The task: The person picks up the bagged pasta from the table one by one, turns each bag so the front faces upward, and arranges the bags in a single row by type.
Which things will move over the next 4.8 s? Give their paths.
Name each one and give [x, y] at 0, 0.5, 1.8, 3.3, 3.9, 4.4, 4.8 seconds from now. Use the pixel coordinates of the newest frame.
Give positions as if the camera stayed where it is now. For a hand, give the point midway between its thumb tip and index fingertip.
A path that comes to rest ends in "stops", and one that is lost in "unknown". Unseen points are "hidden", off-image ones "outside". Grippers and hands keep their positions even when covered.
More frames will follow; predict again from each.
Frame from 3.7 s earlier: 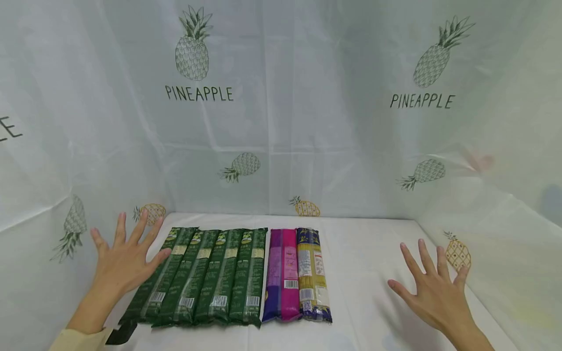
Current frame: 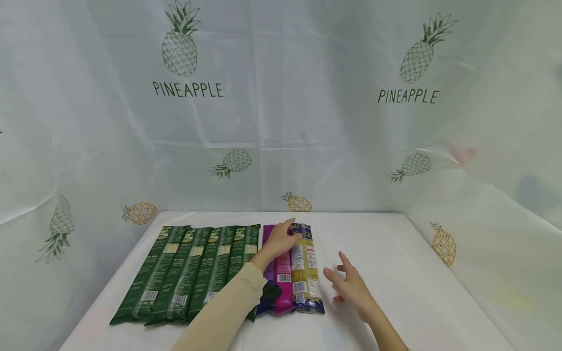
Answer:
blue and yellow pasta bag: [305, 266] [305, 266] [307, 264] [304, 255] [308, 250] stops
left hand: [299, 228] [294, 233] [303, 236] [299, 222] [299, 216] [299, 218] [304, 216]
right hand: [334, 264] [320, 273] [314, 282] [312, 274] [318, 265] stops

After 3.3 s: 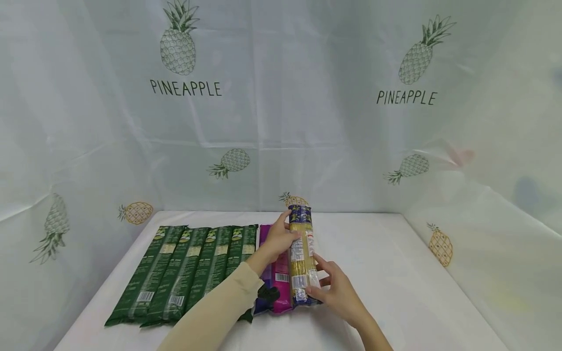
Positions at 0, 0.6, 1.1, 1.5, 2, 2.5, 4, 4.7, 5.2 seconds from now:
left hand: [298, 223] [297, 217] [297, 219] [303, 216] stops
right hand: [310, 274] [317, 266] [315, 268] [315, 267] [313, 268] stops

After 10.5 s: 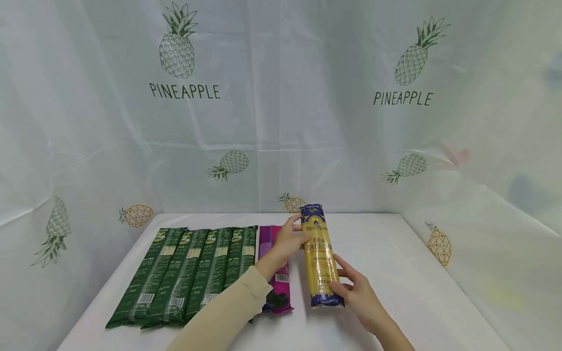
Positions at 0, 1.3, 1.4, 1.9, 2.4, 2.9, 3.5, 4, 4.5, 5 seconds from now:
blue and yellow pasta bag: [320, 254] [362, 257] [362, 257] [360, 257] [359, 253] stops
left hand: [308, 226] [351, 241] [351, 242] [353, 246] [353, 242] [353, 241] [352, 242] [328, 232] [283, 228] [269, 235]
right hand: [335, 273] [380, 271] [380, 271] [378, 273] [379, 268] [379, 266] [378, 268] [371, 264] [333, 271] [302, 280]

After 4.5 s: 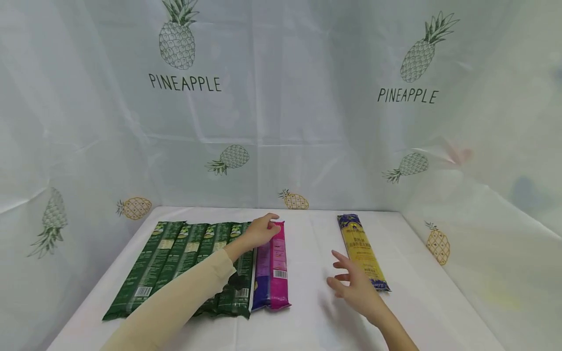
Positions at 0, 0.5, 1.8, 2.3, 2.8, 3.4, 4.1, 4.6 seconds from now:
pink and purple pasta bag: [270, 264] [270, 264] [277, 263] [280, 262] [286, 250] [288, 253] stops
left hand: [282, 225] [268, 232] [272, 234] [275, 229] [278, 212] [283, 217] stops
right hand: [331, 270] [300, 278] [285, 281] [288, 280] [298, 264] [299, 268] [300, 267] [300, 263]

